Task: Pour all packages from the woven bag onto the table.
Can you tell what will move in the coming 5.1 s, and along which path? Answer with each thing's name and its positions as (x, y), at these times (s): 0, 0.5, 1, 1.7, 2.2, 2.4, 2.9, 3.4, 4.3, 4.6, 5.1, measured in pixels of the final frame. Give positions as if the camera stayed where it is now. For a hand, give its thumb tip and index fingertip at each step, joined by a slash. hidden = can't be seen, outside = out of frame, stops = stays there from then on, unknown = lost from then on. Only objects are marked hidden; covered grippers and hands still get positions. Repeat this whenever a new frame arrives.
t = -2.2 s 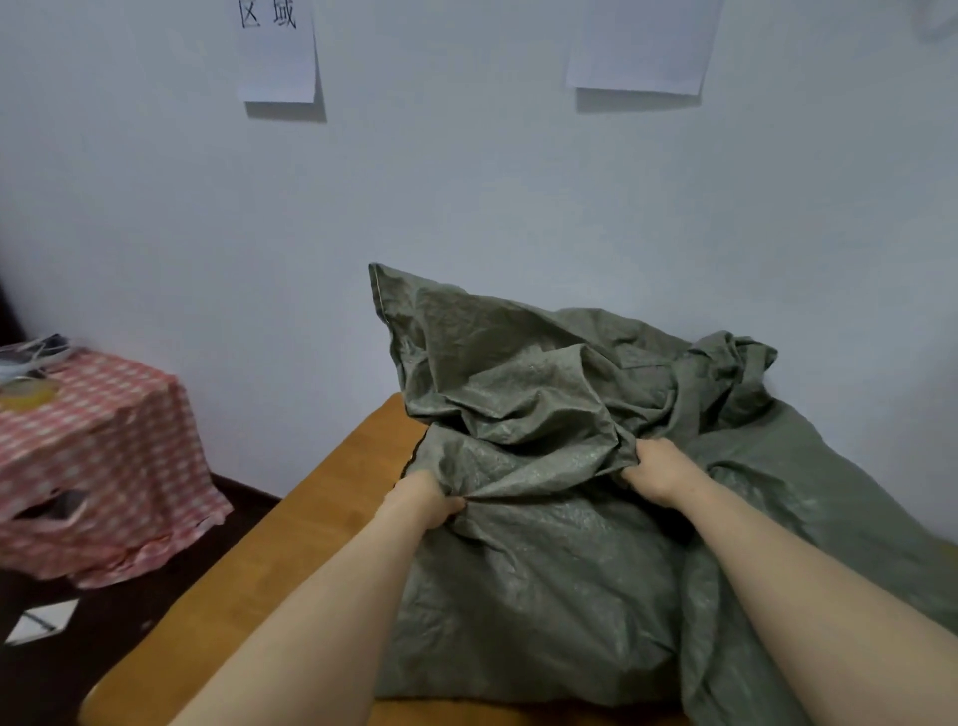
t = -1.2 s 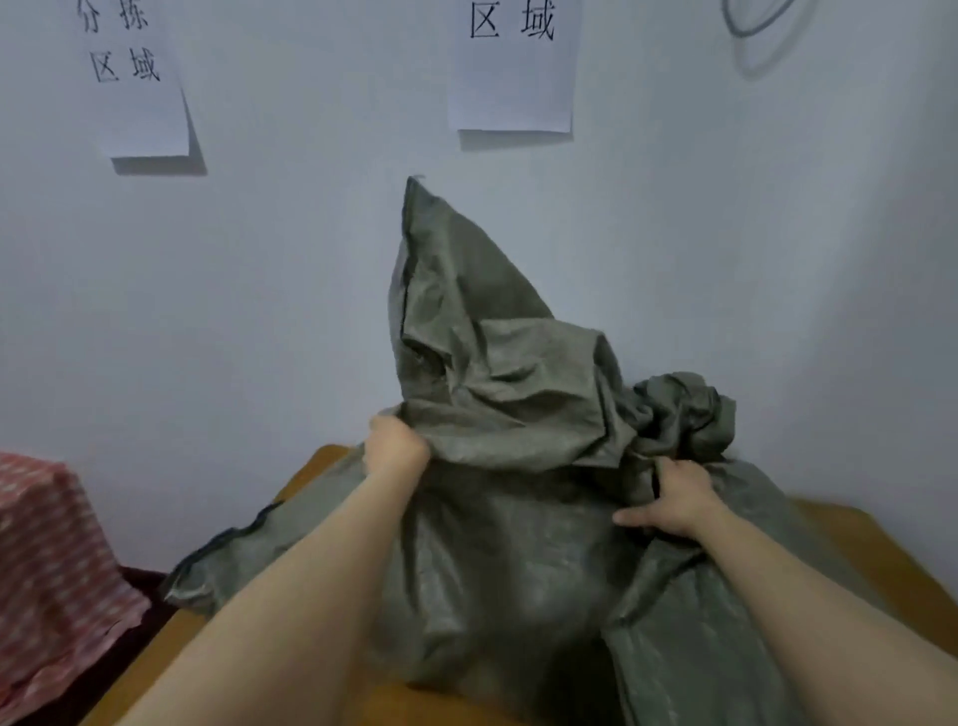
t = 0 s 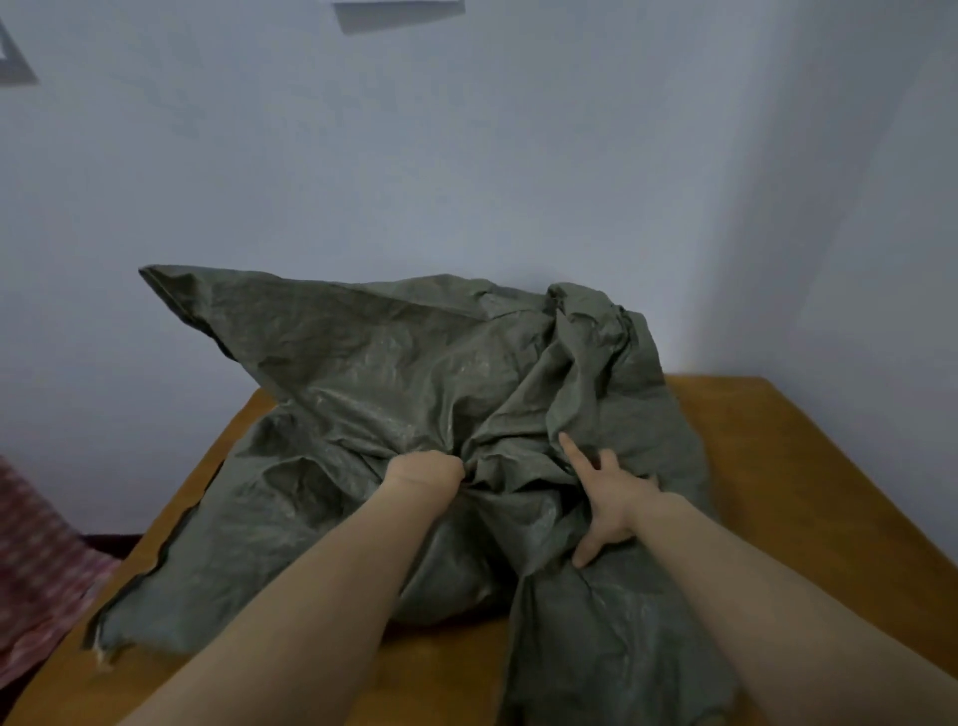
green woven bag: (464, 457) (458, 452) (454, 363) (454, 459) (478, 449) (467, 443) (453, 420) (473, 427) (454, 440) (469, 447) (467, 380)
left hand: (456, 480)/(454, 474) (476, 463)/(446, 433) (429, 304)/(443, 274) (439, 492)/(429, 459) (469, 453)/(455, 355) (462, 452)/(445, 355) (455, 428)/(452, 319) (457, 382)/(489, 349) (450, 387)/(443, 318) (421, 470)/(409, 360) (378, 267)/(387, 273)
right hand: (575, 566)/(562, 434) (588, 397)/(584, 391) (589, 301)/(581, 259) (528, 477)/(562, 470) (540, 337)/(525, 332) (521, 354)/(501, 332) (487, 351)/(488, 354) (545, 348)/(582, 283) (494, 429)/(499, 353) (543, 365)/(537, 369) (558, 265)/(541, 276)

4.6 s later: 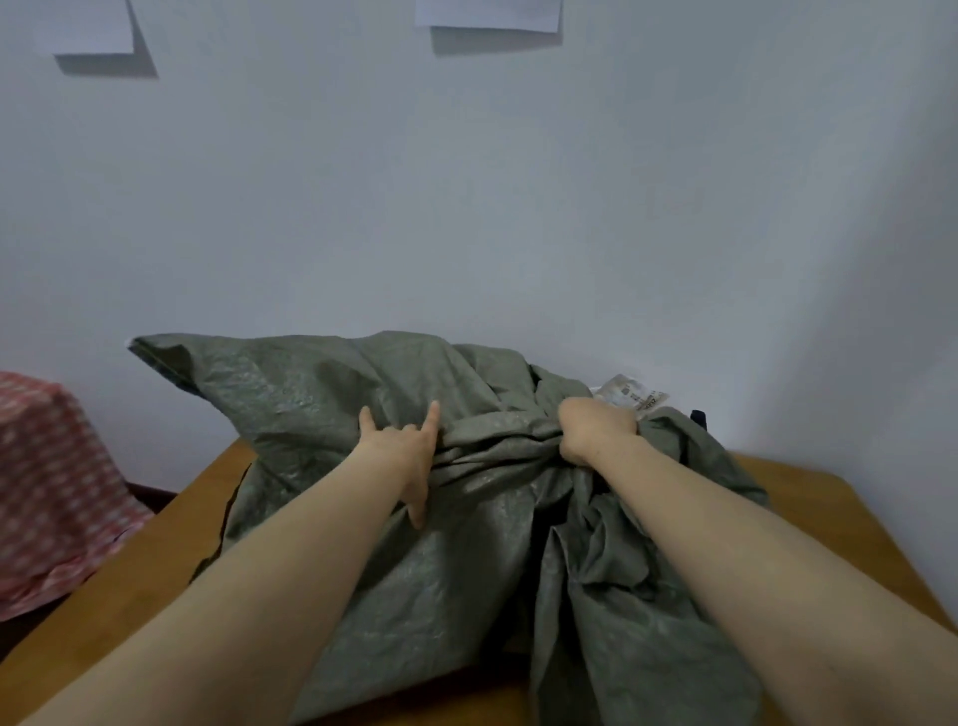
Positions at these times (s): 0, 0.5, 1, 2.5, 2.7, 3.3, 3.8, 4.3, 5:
green woven bag: (479, 509) (489, 437) (497, 364) (530, 395) (512, 362) (516, 457) (525, 479) (515, 489) (515, 487)
left hand: (423, 524)/(435, 399) (417, 301)/(428, 307) (455, 215)/(460, 206) (461, 247)/(471, 252) (462, 179)/(474, 191) (470, 329)/(478, 332) (470, 361)/(476, 363) (486, 460)/(484, 360) (500, 485)/(493, 399)
right hand: (578, 434)/(571, 437) (613, 329)/(592, 336) (683, 245)/(653, 227) (648, 278)/(655, 258) (624, 322)/(666, 221) (621, 375)/(633, 342) (591, 438)/(596, 366) (606, 658)/(547, 609) (566, 490)/(584, 379)

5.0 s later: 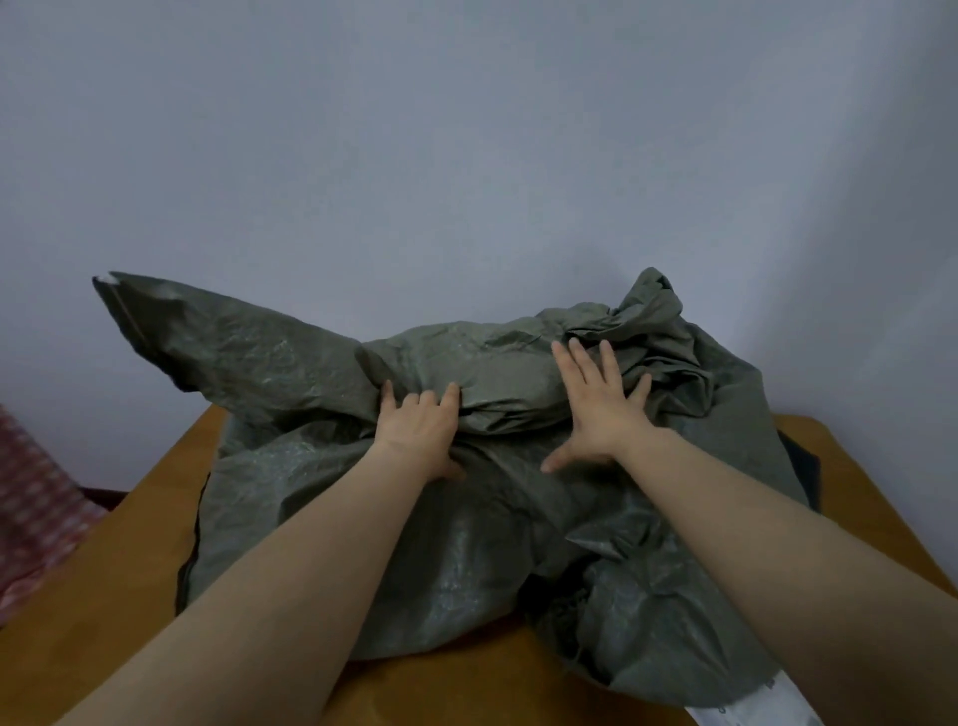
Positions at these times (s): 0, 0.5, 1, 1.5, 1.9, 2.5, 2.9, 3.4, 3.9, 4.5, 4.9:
green woven bag: (486, 472) (488, 481) (462, 392) (467, 425) (478, 424) (463, 467) (449, 487) (474, 478) (415, 509) (448, 487) (428, 427)
left hand: (469, 470)/(455, 374) (423, 452)/(448, 388) (402, 257)/(415, 250) (414, 358)/(431, 342) (435, 374)/(448, 347) (442, 420)/(442, 339) (298, 413)/(298, 373) (317, 470)/(272, 390) (278, 513)/(141, 422) (218, 519)/(203, 460) (199, 278)/(230, 277)
right hand: (542, 470)/(556, 344) (585, 467)/(568, 419) (609, 301)/(612, 285) (608, 459)/(589, 360) (625, 436)/(598, 375) (457, 419)/(456, 378) (452, 381)/(442, 372) (482, 408)/(462, 387) (346, 427)/(327, 427) (390, 409)/(374, 405) (449, 293)/(433, 285)

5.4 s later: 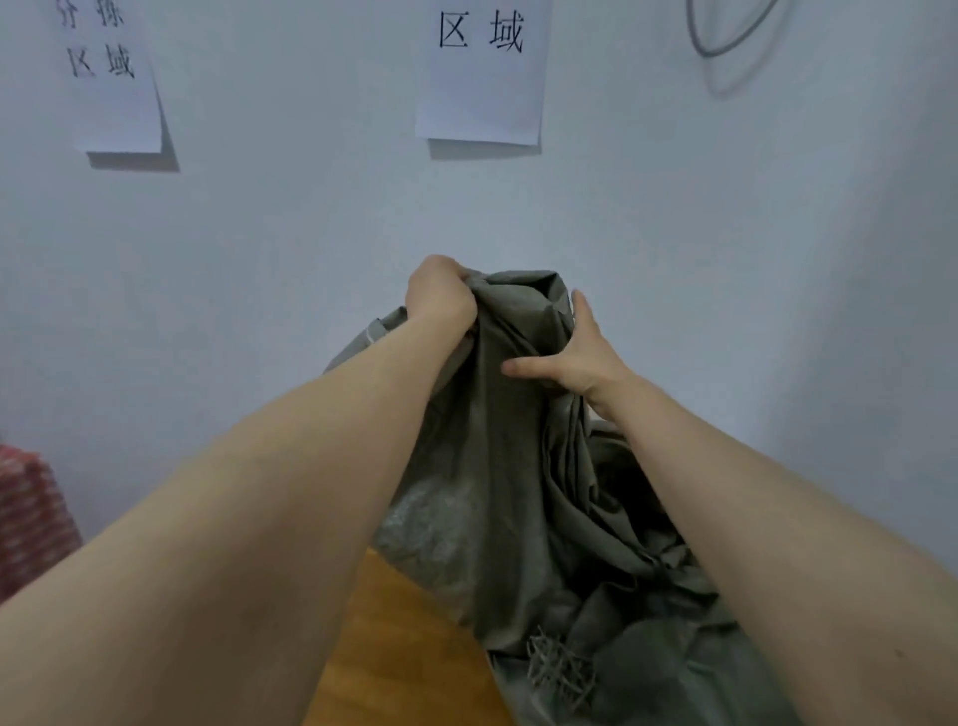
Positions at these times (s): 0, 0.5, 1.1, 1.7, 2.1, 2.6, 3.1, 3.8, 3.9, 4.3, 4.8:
green woven bag: (539, 501) (511, 527) (587, 520) (625, 500) (636, 415) (649, 512) (650, 502) (628, 550) (627, 552) (636, 541) (628, 500)
left hand: (449, 287)/(469, 280) (492, 351)/(493, 346) (468, 439)/(424, 471) (472, 397)/(472, 402) (514, 227)/(524, 236) (627, 495)/(552, 384) (601, 500)/(538, 388) (559, 422)/(498, 384) (566, 422)/(490, 360) (572, 405)/(498, 389) (537, 337)/(554, 329)
right hand: (490, 365)/(561, 295) (498, 363)/(506, 332) (655, 382)/(657, 380) (734, 369)/(723, 356) (796, 251)/(790, 218) (685, 418)/(728, 404) (722, 257)/(762, 234) (692, 497)/(704, 426) (698, 485)/(689, 475) (734, 466)/(733, 475) (722, 372)/(703, 368)

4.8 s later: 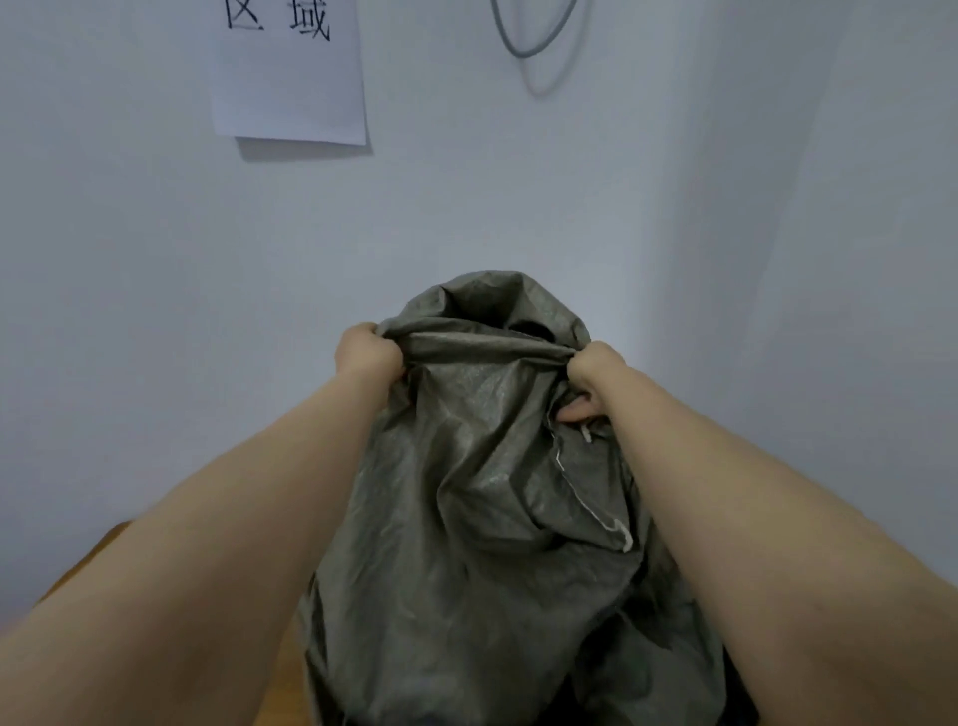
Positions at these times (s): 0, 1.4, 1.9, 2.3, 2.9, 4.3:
green woven bag: (494, 516) (461, 442) (467, 539) (475, 559) (440, 548) (422, 590)
left hand: (378, 357)/(396, 345) (346, 229)/(328, 234) (471, 451)/(387, 333) (457, 426)/(432, 412) (387, 401)/(401, 332) (432, 452)/(356, 378)
right hand: (566, 370)/(551, 366) (554, 244)/(549, 210) (514, 392)/(501, 391) (470, 460)/(468, 373) (513, 448)/(509, 409) (431, 428)/(405, 401)

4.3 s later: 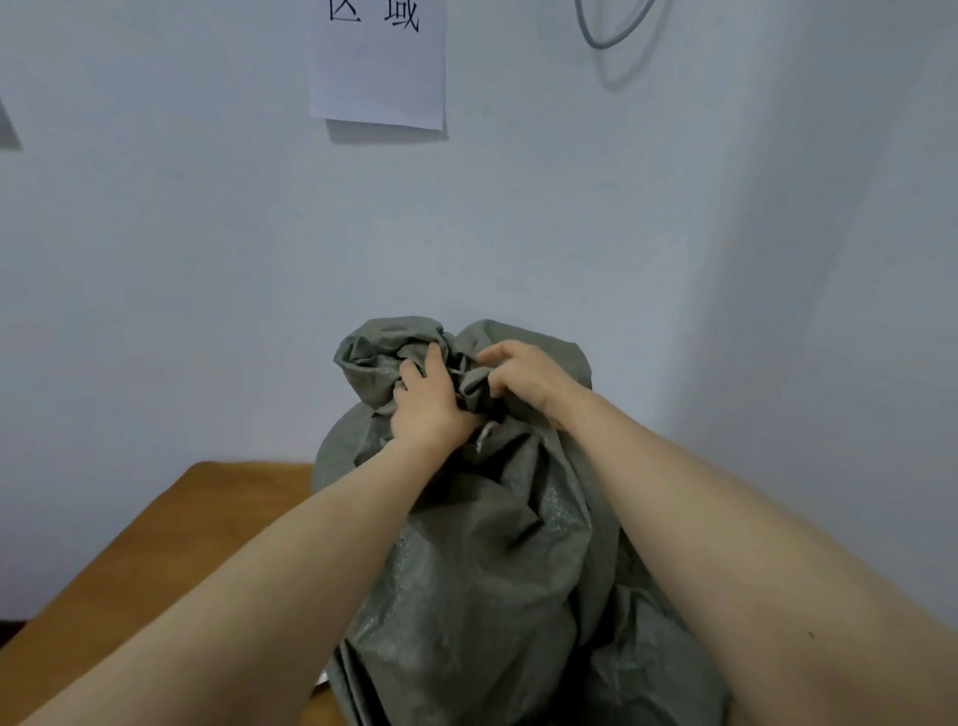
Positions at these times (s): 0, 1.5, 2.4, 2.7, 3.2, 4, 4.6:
green woven bag: (479, 531) (462, 452) (435, 563) (422, 564) (393, 561) (319, 496) (261, 637)
left hand: (494, 414)/(429, 342) (313, 281)/(306, 240) (450, 556)/(476, 435) (397, 547)/(433, 443) (349, 421)/(352, 422) (187, 384)/(175, 359) (331, 461)/(283, 449)
right hand: (496, 390)/(473, 366) (539, 288)/(528, 261) (519, 525)/(585, 473) (540, 593)/(609, 515) (535, 526)/(537, 529) (453, 347)/(467, 339) (358, 512)/(331, 473)

